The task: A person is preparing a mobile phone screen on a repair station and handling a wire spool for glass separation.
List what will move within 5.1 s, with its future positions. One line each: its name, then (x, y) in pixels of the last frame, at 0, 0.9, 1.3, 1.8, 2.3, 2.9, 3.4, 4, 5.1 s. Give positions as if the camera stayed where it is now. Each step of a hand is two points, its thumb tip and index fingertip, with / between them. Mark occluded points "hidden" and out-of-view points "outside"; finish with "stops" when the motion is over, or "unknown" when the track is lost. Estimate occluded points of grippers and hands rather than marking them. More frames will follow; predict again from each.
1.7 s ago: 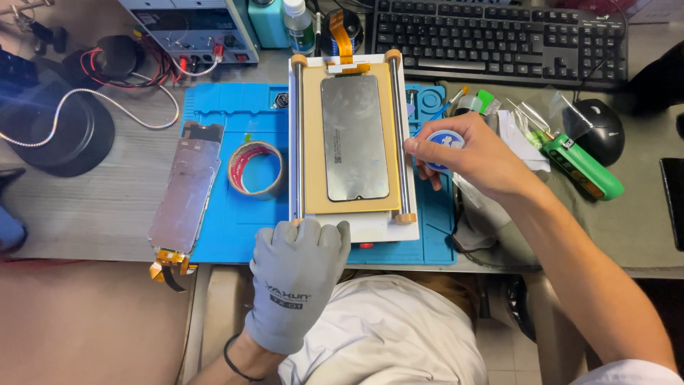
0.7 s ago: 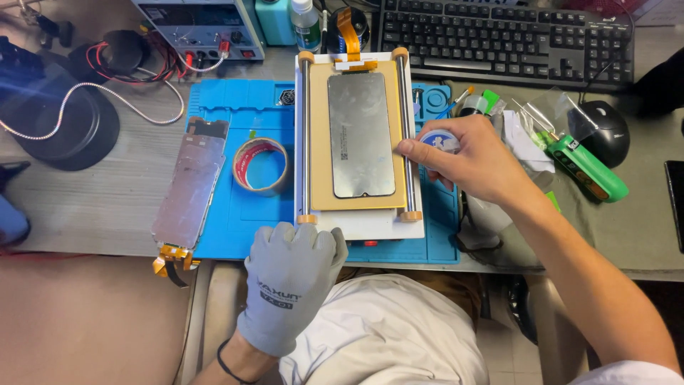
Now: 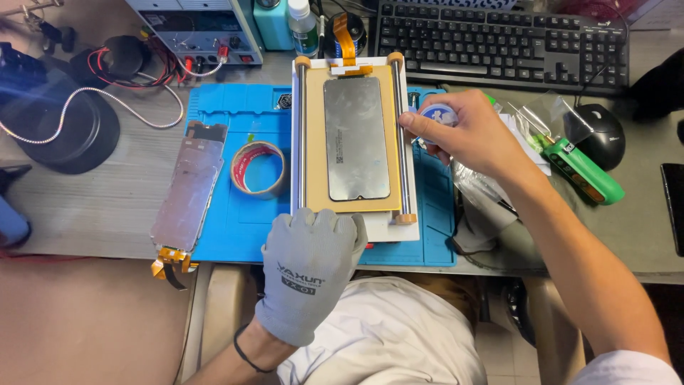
small blue and white wire spool: (438, 122) (431, 156) (431, 151) (436, 133) (438, 122) (439, 142) (433, 161) (431, 167) (444, 167)
left hand: (341, 211)/(336, 246) (314, 229)/(305, 269) (314, 225)/(306, 265) (322, 220)/(324, 260) (322, 222)/(330, 250) (304, 238)/(315, 266) (300, 227)/(293, 263) (296, 236)/(281, 273) (284, 252)/(271, 287)
right hand: (400, 119)/(414, 143) (393, 152)/(425, 177) (392, 149)/(426, 176) (397, 127)/(431, 154) (400, 116)/(429, 142) (403, 136)/(429, 163) (396, 156)/(425, 182) (395, 168)/(415, 188) (426, 156)/(440, 177)

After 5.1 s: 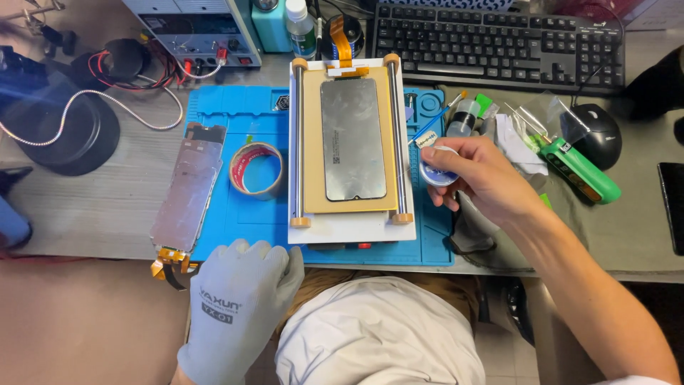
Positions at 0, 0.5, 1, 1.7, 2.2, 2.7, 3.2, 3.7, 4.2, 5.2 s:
small blue and white wire spool: (439, 167) (430, 156) (435, 131) (437, 105) (434, 120) (425, 148) (426, 159) (430, 136) (438, 114) (435, 136)
left hand: (280, 252)/(267, 286) (276, 250)/(262, 289) (299, 239)/(290, 274) (318, 226)/(315, 256) (307, 228)/(305, 269) (286, 251)/(274, 296) (283, 256)/(266, 295) (294, 235)/(283, 274) (315, 222)/(306, 262) (296, 234)/(283, 273)
right hand: (421, 156)/(435, 177) (411, 145)/(428, 168) (413, 121)/(434, 143) (423, 93)/(428, 113) (414, 110)/(428, 130) (403, 139)/(420, 158) (404, 151)/(418, 173) (408, 128)/(428, 148) (417, 105)/(432, 126) (413, 126)/(438, 148)

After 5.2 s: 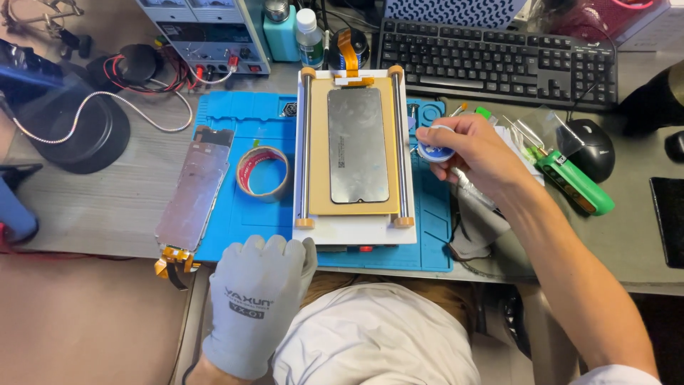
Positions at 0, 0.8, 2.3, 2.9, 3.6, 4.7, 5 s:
small blue and white wire spool: (436, 144) (426, 170) (446, 122) (433, 154) (428, 146) (441, 111) (434, 123)
left hand: (299, 236)/(286, 273) (275, 259)/(262, 299) (325, 224)/(314, 265) (287, 261)/(279, 302) (285, 252)/(275, 295) (318, 222)/(315, 262) (305, 229)/(299, 272)
right hand: (415, 135)/(438, 157) (405, 161)/(419, 181) (431, 116)/(444, 130) (419, 144)/(436, 162) (410, 139)/(427, 155) (426, 98)/(434, 117) (418, 112)/(428, 131)

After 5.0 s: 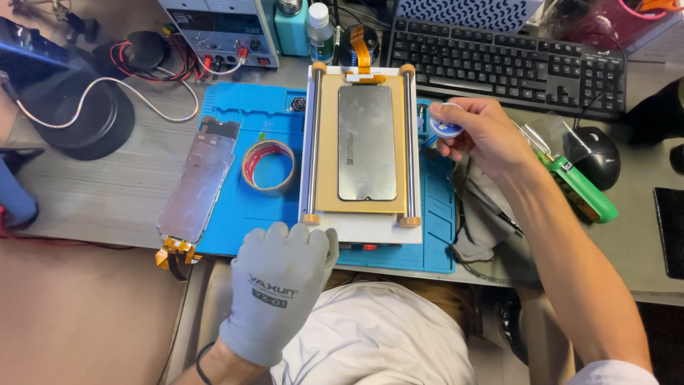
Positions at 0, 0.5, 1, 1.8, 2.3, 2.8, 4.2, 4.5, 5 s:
small blue and white wire spool: (447, 122) (436, 147) (434, 159) (436, 128) (443, 116) (446, 110) (444, 134) (439, 149) (433, 160)
left hand: (313, 223)/(306, 266) (285, 251)/(270, 294) (274, 256)/(261, 296) (286, 237)/(279, 275) (306, 222)/(297, 259) (319, 214)/(306, 253) (286, 227)/(270, 266) (266, 237)/(249, 281) (252, 250)/(239, 295)
right hand: (430, 111)/(439, 130) (415, 137)/(429, 159) (415, 151)/(425, 168) (416, 120)/(422, 137) (424, 106)/(433, 125) (427, 99)/(441, 119) (424, 124)/(436, 142) (421, 140)/(436, 159) (413, 152)/(427, 170)

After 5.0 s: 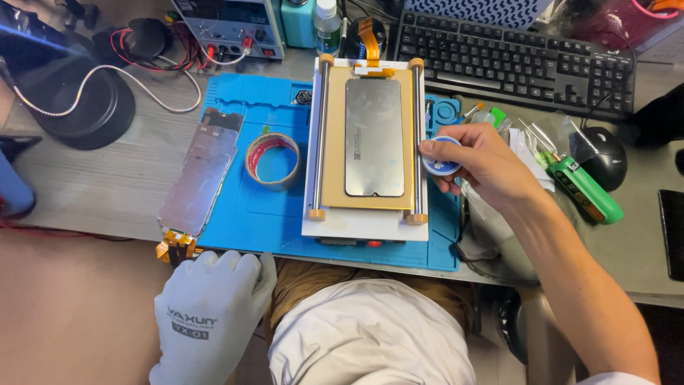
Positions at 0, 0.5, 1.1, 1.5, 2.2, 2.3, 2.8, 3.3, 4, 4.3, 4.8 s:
small blue and white wire spool: (441, 157) (446, 147) (454, 147) (457, 154) (449, 170) (452, 169) (457, 166) (466, 164) (474, 167) (478, 168) (486, 172)
left hand: (255, 245)/(242, 290) (250, 221)/(224, 274) (259, 208)/(224, 238) (266, 221)/(222, 221) (239, 211)/(210, 242) (239, 212)/(213, 242) (269, 207)/(244, 240) (258, 202)/(254, 229) (267, 194)/(272, 204) (272, 190)/(279, 197) (275, 188)/(282, 195)
right hand: (421, 149)/(434, 167) (427, 138)/(445, 156) (435, 138)/(450, 158) (439, 143)/(456, 163) (431, 160)/(445, 177) (433, 159)/(447, 176) (442, 151)/(451, 174) (449, 155)/(468, 174) (459, 156)/(476, 179) (463, 159)/(479, 181) (472, 161)/(483, 181)

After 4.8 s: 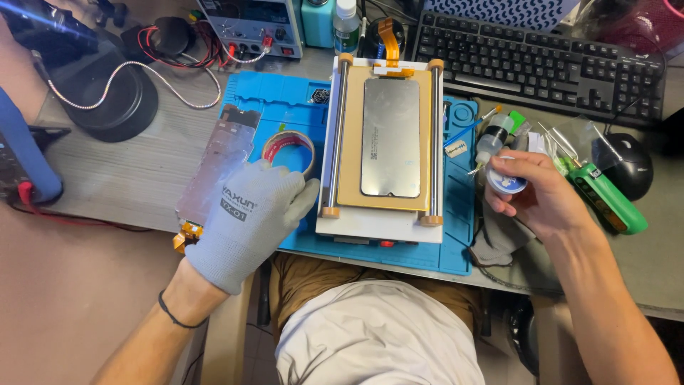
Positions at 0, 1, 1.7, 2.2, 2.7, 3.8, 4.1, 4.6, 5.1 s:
small blue and white wire spool: (507, 176) (519, 185) (525, 190) (524, 174) (501, 172) (467, 175) (484, 167) (503, 164) (516, 164)
left hand: (293, 186)/(300, 193) (316, 179)/(310, 190) (317, 176)/(305, 194) (303, 187)/(305, 202) (279, 183)/(287, 192) (262, 180)/(243, 201) (279, 175)/(271, 195) (308, 174)/(288, 194) (328, 177)/(301, 195)
right hand: (492, 165)/(503, 186) (504, 176)/(518, 196) (511, 178)/(526, 202) (511, 158)/(527, 184) (486, 159)/(496, 184) (453, 157)/(459, 180) (467, 154)/(485, 176) (487, 151)/(498, 171) (502, 149)/(515, 168)

